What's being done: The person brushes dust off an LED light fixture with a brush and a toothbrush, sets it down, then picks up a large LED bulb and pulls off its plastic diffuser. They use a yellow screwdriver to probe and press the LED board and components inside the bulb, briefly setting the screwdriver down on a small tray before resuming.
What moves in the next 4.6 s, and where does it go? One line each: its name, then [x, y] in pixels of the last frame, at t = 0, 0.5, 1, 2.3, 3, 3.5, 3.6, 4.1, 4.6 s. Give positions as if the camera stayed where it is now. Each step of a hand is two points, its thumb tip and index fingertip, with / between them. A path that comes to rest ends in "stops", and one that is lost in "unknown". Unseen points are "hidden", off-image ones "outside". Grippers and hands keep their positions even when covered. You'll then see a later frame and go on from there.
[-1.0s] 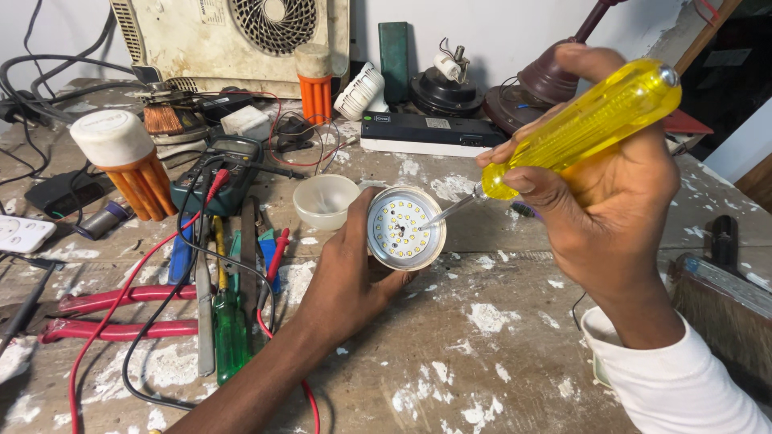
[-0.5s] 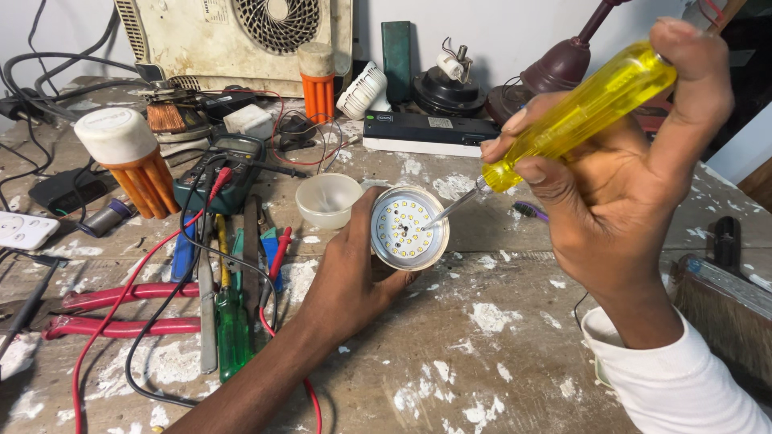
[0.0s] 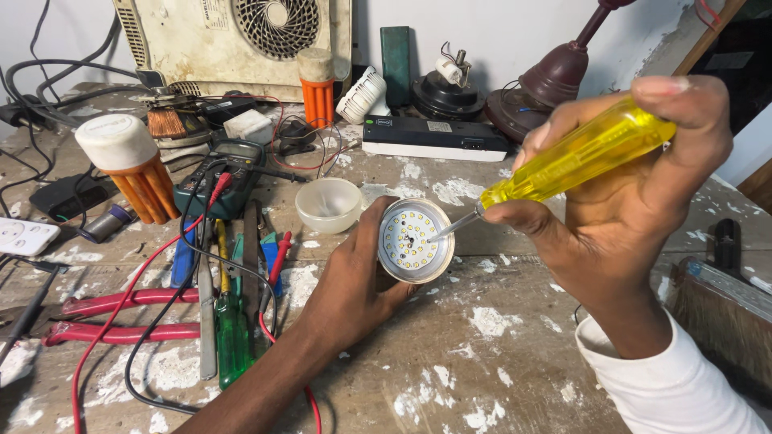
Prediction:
yellow-handled screwdriver: [564, 159] [550, 140] [552, 166] [562, 141] [578, 162] [566, 139] [565, 139] [571, 155] [563, 132]
right hand: [482, 207]/[632, 113] [494, 184]/[620, 83] [482, 227]/[622, 104] [496, 185]/[652, 106] [495, 197]/[667, 130] [508, 172]/[719, 75] [510, 170]/[710, 78] [506, 187]/[678, 132] [507, 168]/[681, 74]

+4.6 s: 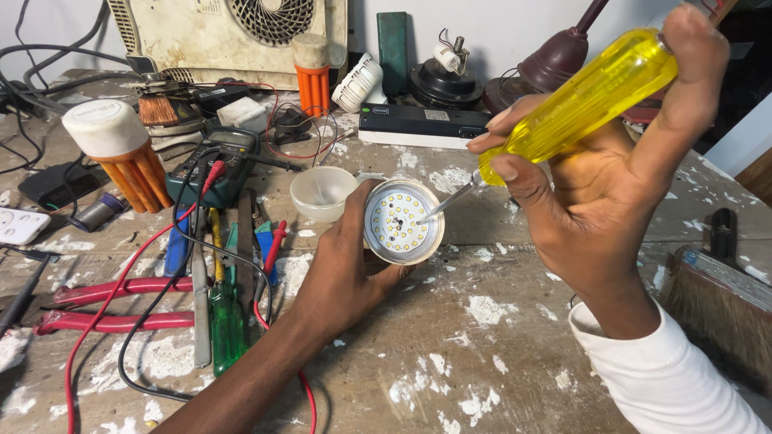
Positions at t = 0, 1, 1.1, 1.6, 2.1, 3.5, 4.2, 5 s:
yellow-handled screwdriver: [562, 117] [575, 122] [573, 123] [564, 120] [572, 132] [581, 134] [574, 126] [565, 116]
right hand: [505, 155]/[684, 56] [519, 156]/[678, 59] [519, 157]/[674, 61] [517, 160]/[670, 56] [532, 157]/[672, 74] [544, 160]/[712, 74] [551, 149]/[688, 50] [533, 151]/[694, 47]

